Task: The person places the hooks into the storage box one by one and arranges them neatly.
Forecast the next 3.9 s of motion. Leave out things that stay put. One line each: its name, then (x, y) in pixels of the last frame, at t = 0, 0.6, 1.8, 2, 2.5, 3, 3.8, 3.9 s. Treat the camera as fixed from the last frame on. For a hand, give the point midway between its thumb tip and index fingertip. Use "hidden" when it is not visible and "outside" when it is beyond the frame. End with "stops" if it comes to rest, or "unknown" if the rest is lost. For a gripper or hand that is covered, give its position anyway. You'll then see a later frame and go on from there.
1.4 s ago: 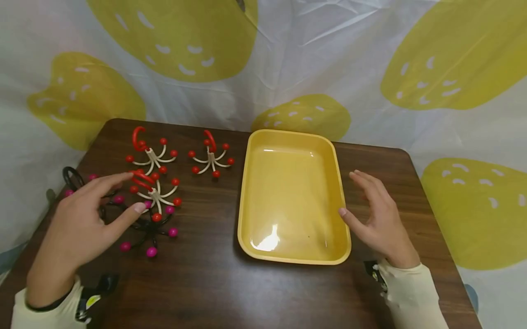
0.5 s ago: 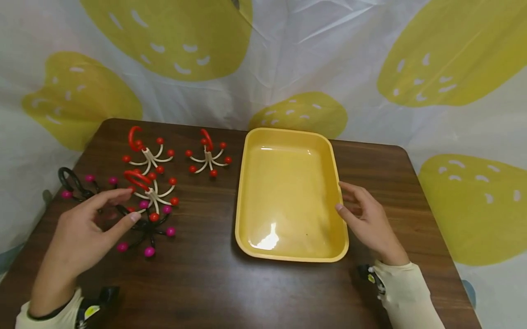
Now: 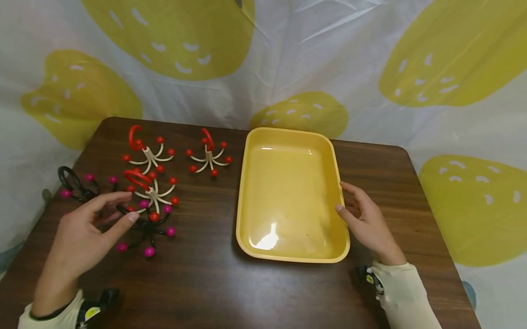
black hook with pink balls: (147, 228) (148, 227) (148, 227) (150, 225) (156, 223) (164, 221) (187, 196) (191, 193)
left hand: (146, 202) (142, 205) (141, 204) (141, 202) (145, 198) (158, 195) (186, 173) (190, 169)

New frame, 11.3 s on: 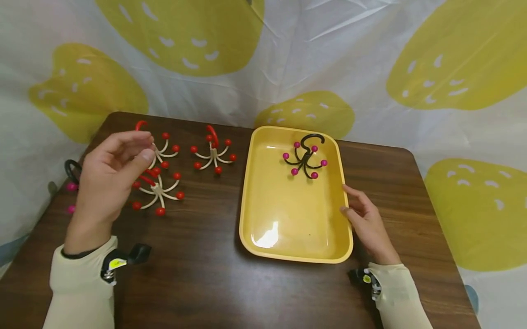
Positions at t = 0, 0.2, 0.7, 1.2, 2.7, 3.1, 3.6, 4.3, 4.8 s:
black hook with pink balls: (72, 174) (72, 174) (72, 174) (72, 174) (72, 174) (99, 192) (101, 194) (102, 200) (109, 203)
left hand: (162, 145) (142, 149) (108, 153) (86, 151) (87, 158) (87, 160) (85, 166) (85, 173) (87, 174)

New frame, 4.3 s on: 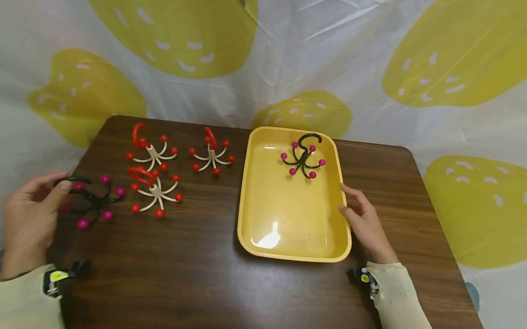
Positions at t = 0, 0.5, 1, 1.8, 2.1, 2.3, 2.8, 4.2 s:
black hook with pink balls: (96, 200) (100, 201) (102, 199) (113, 182) (113, 181) (111, 179) (127, 169) (226, 149)
left hand: (85, 176) (86, 177) (88, 173) (97, 151) (99, 146) (93, 143) (110, 129) (234, 117)

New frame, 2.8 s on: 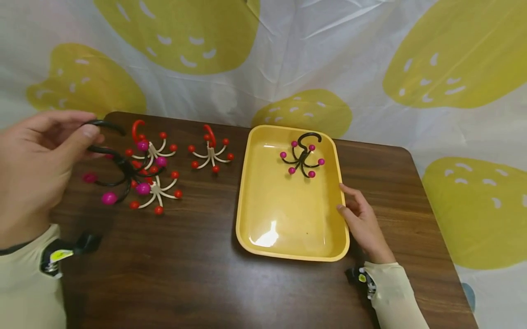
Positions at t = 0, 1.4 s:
black hook with pink balls: (125, 165) (226, 147)
left hand: (109, 126) (234, 115)

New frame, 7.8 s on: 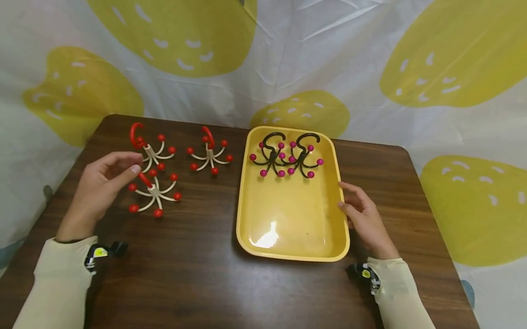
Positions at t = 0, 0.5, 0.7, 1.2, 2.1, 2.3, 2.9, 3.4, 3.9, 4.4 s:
red and cream hook: (154, 190) (154, 190) (154, 189) (155, 190) (157, 187) (157, 185) (163, 178) (181, 170) (202, 168) (235, 169)
left hand: (151, 161) (152, 166) (151, 168) (150, 169) (149, 164) (148, 161) (158, 150) (180, 140) (206, 139) (238, 142)

